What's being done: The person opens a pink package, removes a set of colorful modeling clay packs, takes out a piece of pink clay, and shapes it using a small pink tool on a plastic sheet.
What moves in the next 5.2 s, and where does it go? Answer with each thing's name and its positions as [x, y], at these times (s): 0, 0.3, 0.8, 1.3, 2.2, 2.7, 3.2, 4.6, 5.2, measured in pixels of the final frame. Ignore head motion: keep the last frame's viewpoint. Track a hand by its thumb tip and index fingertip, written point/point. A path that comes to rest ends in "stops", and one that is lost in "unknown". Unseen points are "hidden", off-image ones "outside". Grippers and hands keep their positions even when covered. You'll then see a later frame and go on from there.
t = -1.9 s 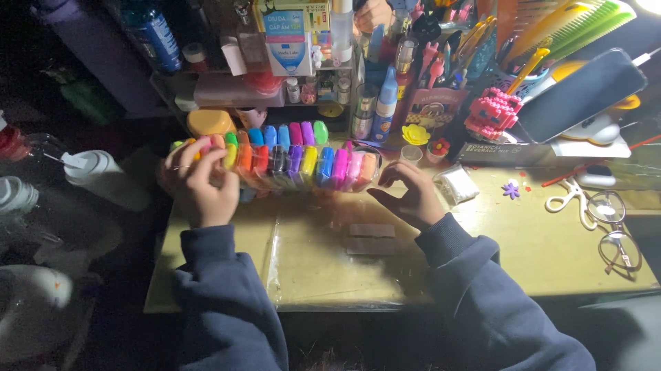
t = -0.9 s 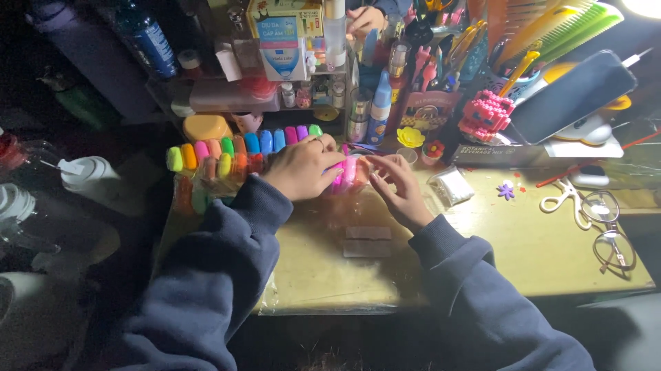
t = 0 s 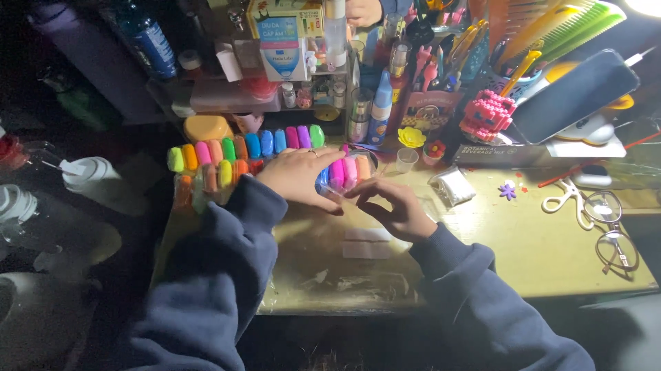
clear bag of colorful clay packs: [271, 177] [270, 178] [269, 178] [261, 180] [244, 158] stops
magenta clay packet: [337, 173] [338, 174] [336, 173] [351, 179] [390, 162] [374, 170] [399, 155] [364, 215] [368, 220]
clear plastic sheet: [341, 256] [341, 256] [341, 256] [341, 256] [341, 256] [341, 256] [362, 248] stops
left hand: [339, 209]/[346, 154] [335, 173]/[344, 158] [323, 187]/[343, 158] [329, 199]/[341, 160] [262, 183]/[268, 121] [379, 183]/[367, 161] [386, 264]/[357, 249] [376, 241]/[368, 196] [371, 201]/[364, 213]
right hand: [357, 204]/[355, 205] [348, 212]/[345, 210] [337, 188]/[331, 182] [360, 172]/[360, 170] [410, 150]/[408, 148] [394, 162]/[391, 160] [419, 149]/[418, 153] [375, 213]/[378, 221] [369, 218]/[372, 219]

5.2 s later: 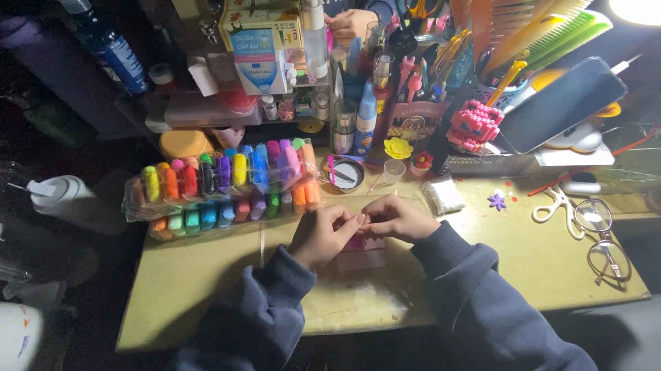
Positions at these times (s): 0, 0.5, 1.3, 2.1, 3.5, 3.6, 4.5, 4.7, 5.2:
thin pink sculpting tool: hidden hidden [349, 159] [352, 159] hidden hidden [378, 160] [386, 200] [368, 166]
spare pink sculpting tools: [340, 163] [340, 163] [340, 161] [343, 171] [343, 178] [342, 178] [334, 170] [332, 168] [341, 172]
left hand: [360, 218]/[353, 230] [353, 213]/[349, 220] [365, 222]/[350, 184] [369, 229]/[359, 197] [357, 203]/[352, 211] [359, 203]/[355, 207] [366, 184]/[358, 173] [362, 187]/[363, 184] [360, 210]/[354, 194]
right hand: [358, 235]/[361, 236] [354, 227]/[361, 232] [371, 165]/[373, 169] [372, 160]/[371, 165] [369, 164]/[369, 165] [367, 162]/[369, 165] [390, 182]/[391, 177] [394, 221]/[389, 216] [378, 181]/[374, 178]

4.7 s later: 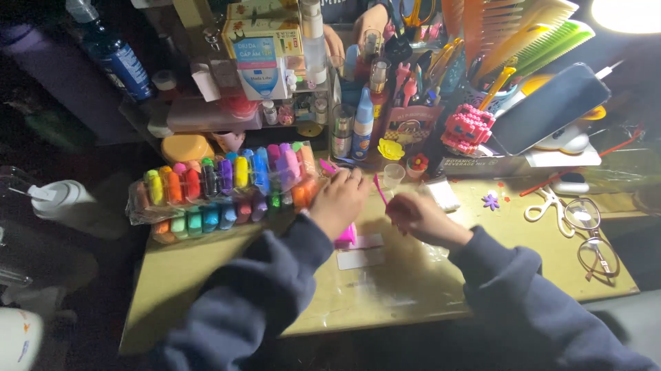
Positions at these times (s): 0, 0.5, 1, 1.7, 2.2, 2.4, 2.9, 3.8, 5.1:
magenta clay packet: [345, 235] [354, 231] [344, 231] [356, 211] [357, 216] [356, 220] [355, 213] [356, 206] [344, 200]
thin pink sculpting tool: [384, 199] [367, 165] [378, 199] hidden hidden hidden hidden hidden hidden
left hand: [361, 186]/[362, 183] [359, 209]/[353, 194] [352, 261]/[343, 215] [356, 227]/[365, 192] [361, 213]/[349, 219] [358, 210]/[350, 222] [352, 206]/[346, 214] [350, 210]/[347, 218] [362, 220]/[352, 178]
right hand: [392, 219]/[388, 214] [377, 179]/[373, 177] [388, 221]/[384, 218] [368, 210]/[372, 214] [358, 220]/[361, 222] [351, 223]/[358, 227] [354, 214]/[356, 219] [372, 201]/[367, 209] [371, 225]/[376, 222]

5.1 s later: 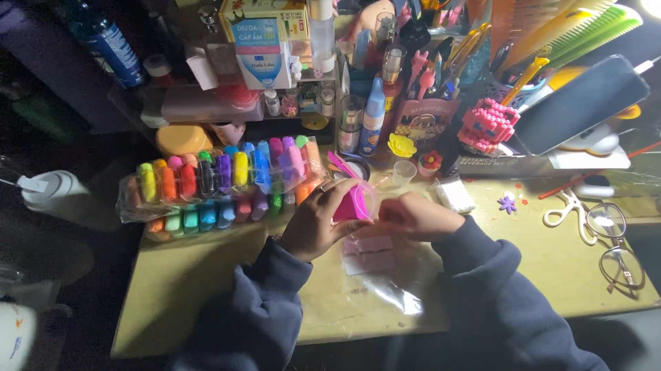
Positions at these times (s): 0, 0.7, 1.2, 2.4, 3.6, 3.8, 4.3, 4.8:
thin pink sculpting tool: hidden [436, 168] [414, 181] [411, 184] [411, 183] [431, 168] [416, 179] [424, 176]
right hand: [378, 227]/[383, 224] [435, 164]/[420, 168] [409, 182]/[403, 185] [404, 186]/[399, 189] [403, 185]/[398, 188] [431, 162]/[421, 172] [415, 169]/[407, 187] [421, 174]/[411, 181]

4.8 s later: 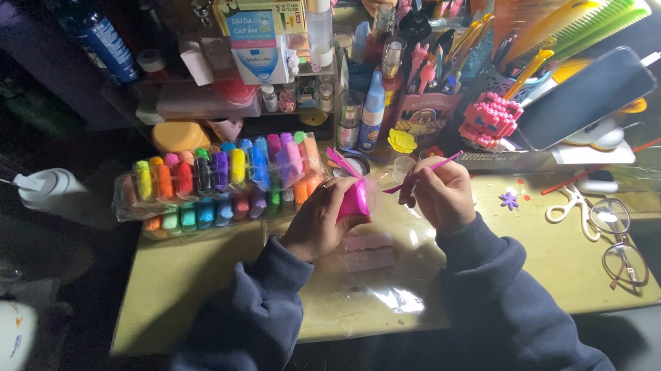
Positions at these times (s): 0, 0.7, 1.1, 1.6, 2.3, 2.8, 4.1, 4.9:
thin pink sculpting tool: [423, 172] [410, 183] [408, 186] [405, 190] [409, 188] [405, 192] [411, 193] [421, 190]
right hand: [421, 170]/[411, 177] [395, 189]/[395, 189] [392, 194]/[392, 195] [385, 198]/[386, 195] [392, 195]/[391, 193] [381, 201]/[383, 204] [384, 201]/[386, 198] [396, 195]/[395, 195]

